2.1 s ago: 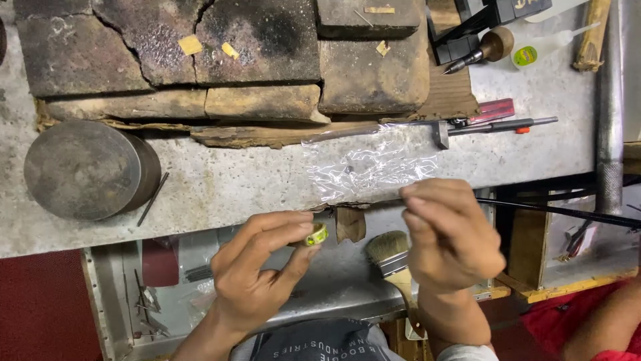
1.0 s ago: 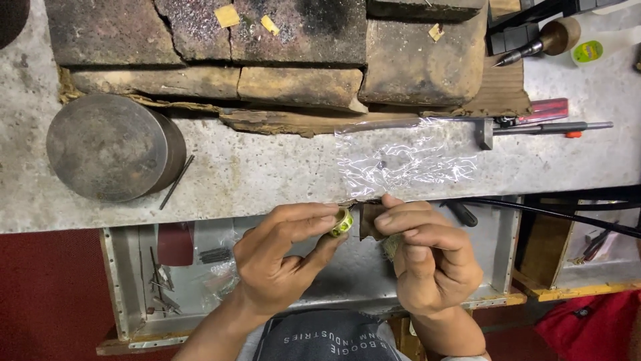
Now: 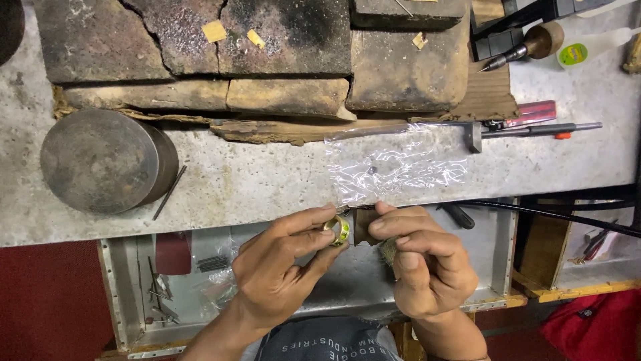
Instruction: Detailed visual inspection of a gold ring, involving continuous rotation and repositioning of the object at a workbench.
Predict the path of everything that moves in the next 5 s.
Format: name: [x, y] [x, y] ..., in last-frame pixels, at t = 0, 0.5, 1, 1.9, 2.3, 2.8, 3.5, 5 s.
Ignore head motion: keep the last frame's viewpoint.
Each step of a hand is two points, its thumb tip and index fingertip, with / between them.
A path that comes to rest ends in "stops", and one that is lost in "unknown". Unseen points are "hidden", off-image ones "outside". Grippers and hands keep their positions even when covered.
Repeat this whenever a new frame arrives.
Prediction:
gold ring with green pattern: [337, 231] [338, 229] [338, 229] [338, 230] [330, 230] [326, 232] [329, 272] [337, 242]
left hand: [343, 249]/[328, 235] [344, 244]/[328, 235] [343, 244]/[329, 235] [344, 245]/[328, 235] [322, 246]/[313, 224] [318, 243]/[315, 220] [321, 268]/[323, 246] [330, 248]/[330, 226]
right hand: [410, 253]/[403, 246] [407, 251]/[401, 244] [406, 252]/[399, 244] [403, 249]/[400, 243] [460, 254]/[457, 244] [458, 250]/[462, 239] [455, 234]/[458, 229] [393, 211]/[383, 212]

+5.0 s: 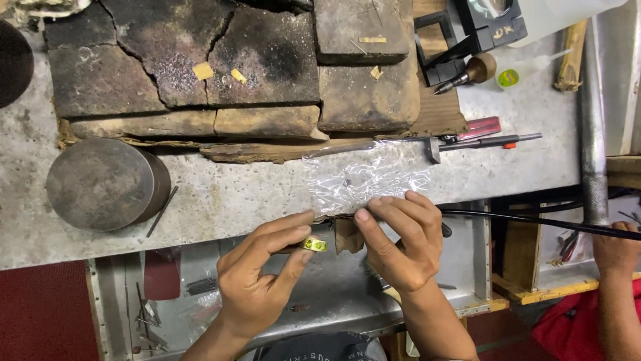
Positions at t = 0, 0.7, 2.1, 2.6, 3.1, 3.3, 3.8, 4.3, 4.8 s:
right hand: [365, 215]/[356, 216] [361, 211]/[352, 215] [370, 211]/[368, 219] [406, 249]/[401, 241] [378, 264]/[372, 257] stops

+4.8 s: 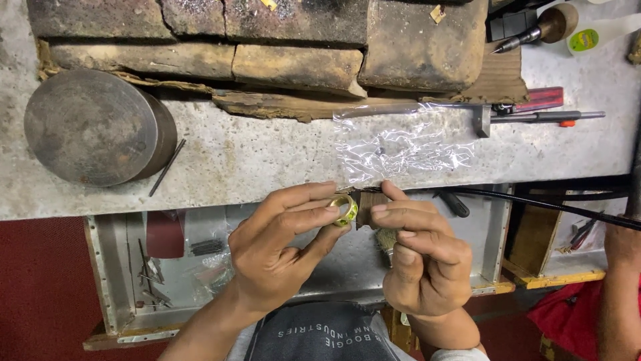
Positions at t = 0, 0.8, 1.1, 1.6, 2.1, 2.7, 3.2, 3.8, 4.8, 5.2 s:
gold ring with green pattern: [344, 210] [341, 209] [341, 209] [338, 216] [336, 247] [336, 279] [330, 291] [329, 219] [332, 214] [333, 214]
left hand: [345, 228]/[336, 211] [339, 223]/[329, 201] [335, 220]/[329, 197] [327, 221]/[331, 196] [323, 236]/[330, 219] [321, 271]/[331, 249] [315, 284]/[332, 269] [337, 235]/[325, 196] [342, 227]/[325, 191] [342, 228]/[325, 189]
right hand: [413, 247]/[408, 239] [457, 246]/[458, 235] [453, 236]/[456, 230] [440, 228]/[443, 225] [441, 227]/[445, 222] [442, 227]/[444, 226] [434, 225]/[434, 223] [407, 197]/[399, 201] [402, 186]/[391, 188] [408, 191]/[399, 196]

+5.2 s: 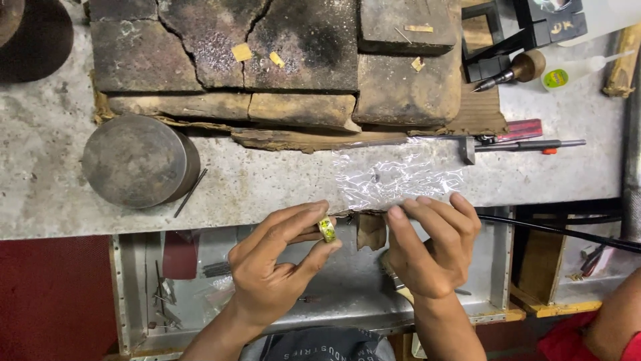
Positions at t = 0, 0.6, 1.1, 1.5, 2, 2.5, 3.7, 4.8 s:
right hand: [396, 210]/[388, 215] [404, 262]/[399, 254] [399, 260]/[392, 252] [397, 258]/[389, 252] [397, 262]/[389, 253] [408, 269]/[414, 263] [391, 204]/[383, 204] [396, 269]/[386, 258]

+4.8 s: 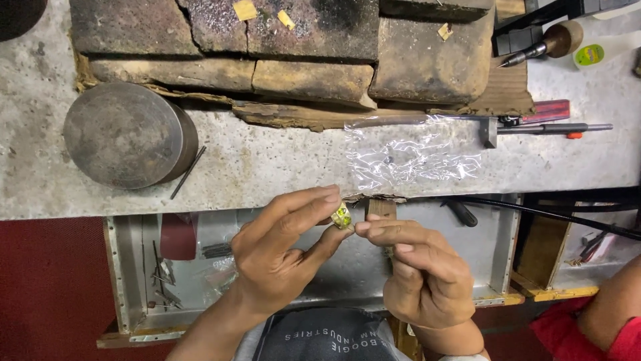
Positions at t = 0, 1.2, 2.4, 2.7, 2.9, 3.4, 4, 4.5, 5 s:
right hand: [409, 261]/[399, 249] [403, 258]/[397, 248] [466, 215]/[465, 208] [421, 195]/[420, 194] [415, 192]/[410, 192] [406, 183]/[402, 187] [406, 186]/[400, 189] [405, 187]/[401, 192] [413, 266]/[405, 253]

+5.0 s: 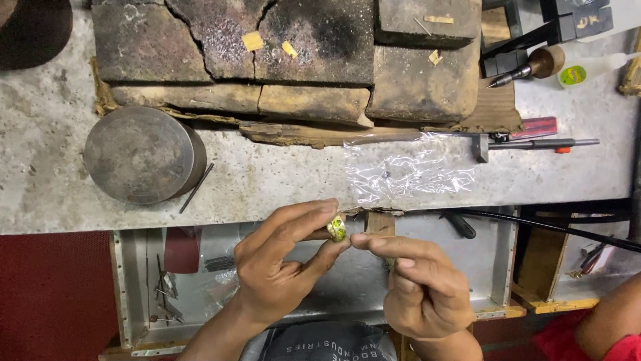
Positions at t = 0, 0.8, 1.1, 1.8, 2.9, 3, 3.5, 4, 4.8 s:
gold ring with green pattern: [337, 228] [337, 228] [337, 229] [335, 228] [348, 312] [348, 314] [349, 311] stops
left hand: [342, 241]/[329, 211] [344, 240]/[329, 214] [344, 241]/[331, 213] [345, 244]/[327, 206] [329, 327]/[333, 305] [332, 328]/[333, 305] [333, 323]/[334, 302] stops
right hand: [409, 275]/[401, 263] [399, 275]/[391, 266] [397, 271]/[391, 263] [419, 277]/[412, 266] [446, 334]/[435, 325] [447, 338]/[435, 329] [444, 335]/[433, 328] [441, 328]/[430, 323] [442, 333]/[433, 328]

